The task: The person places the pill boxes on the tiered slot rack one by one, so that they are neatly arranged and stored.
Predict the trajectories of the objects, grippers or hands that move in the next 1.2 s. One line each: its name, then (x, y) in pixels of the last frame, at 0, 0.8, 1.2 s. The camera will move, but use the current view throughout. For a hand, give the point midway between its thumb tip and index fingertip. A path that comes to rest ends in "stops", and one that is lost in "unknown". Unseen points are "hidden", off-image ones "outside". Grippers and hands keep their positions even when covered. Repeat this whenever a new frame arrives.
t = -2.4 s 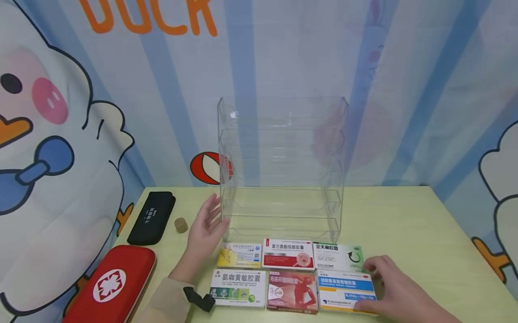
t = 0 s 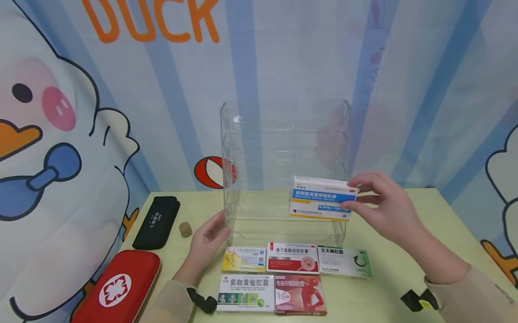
blue, white and yellow pill box: (323, 198) (284, 134) (270, 108)
right hand: (338, 194) (300, 134) (287, 113)

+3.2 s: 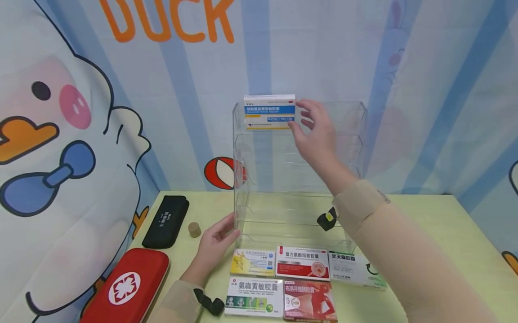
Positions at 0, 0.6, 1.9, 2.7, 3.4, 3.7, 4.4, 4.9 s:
red pill box: (309, 301) (309, 301) (309, 301) (309, 301) (311, 304) (311, 304) (312, 301) (313, 275)
right hand: (289, 117) (298, 155) (307, 254) (314, 280) (319, 288) (318, 288) (319, 282) (322, 262)

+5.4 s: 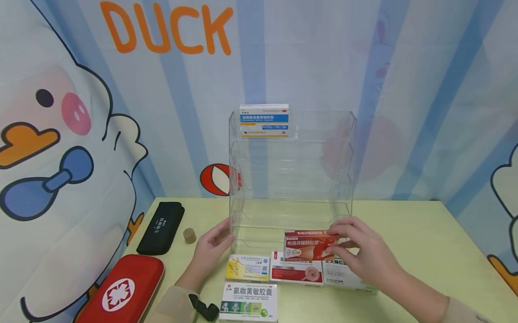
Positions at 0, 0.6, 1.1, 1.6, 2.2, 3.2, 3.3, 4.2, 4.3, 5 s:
red pill box: (312, 246) (319, 200) (321, 164) (324, 115) (324, 102) (319, 120) stops
right hand: (322, 237) (331, 197) (334, 162) (338, 117) (335, 100) (329, 118) (329, 119) (329, 123) (330, 124) (315, 156)

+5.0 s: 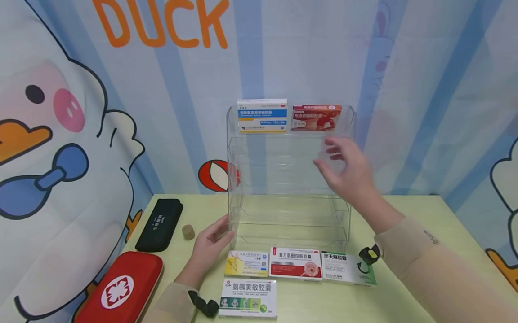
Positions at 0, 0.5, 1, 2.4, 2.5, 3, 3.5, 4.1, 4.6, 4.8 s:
right hand: (314, 152) (297, 193) (282, 220) (264, 272) (262, 276) (260, 281) (260, 288) (259, 289) (262, 278) (265, 273)

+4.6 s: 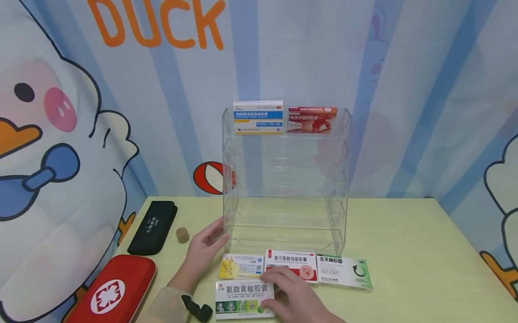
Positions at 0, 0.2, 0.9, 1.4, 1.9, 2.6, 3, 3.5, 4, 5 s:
white pill box with green picture strip: (245, 300) (246, 296) (266, 241) (278, 197) (279, 161) (273, 143) (264, 141) (258, 146) (258, 149) (257, 151)
right hand: (257, 282) (260, 277) (281, 236) (293, 196) (293, 163) (288, 144) (279, 143) (274, 145) (272, 149) (283, 161)

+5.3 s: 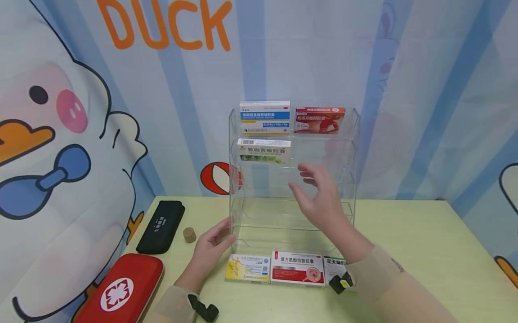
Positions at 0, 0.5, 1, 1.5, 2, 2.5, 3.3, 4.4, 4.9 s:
white and green pill box with ring logo: (343, 271) (343, 271) (343, 271) (343, 271) (343, 271) (353, 275) (356, 271) (343, 199) (340, 158)
right hand: (291, 175) (293, 206) (315, 232) (339, 245) (345, 256) (346, 263) (356, 258) (345, 197) (341, 162)

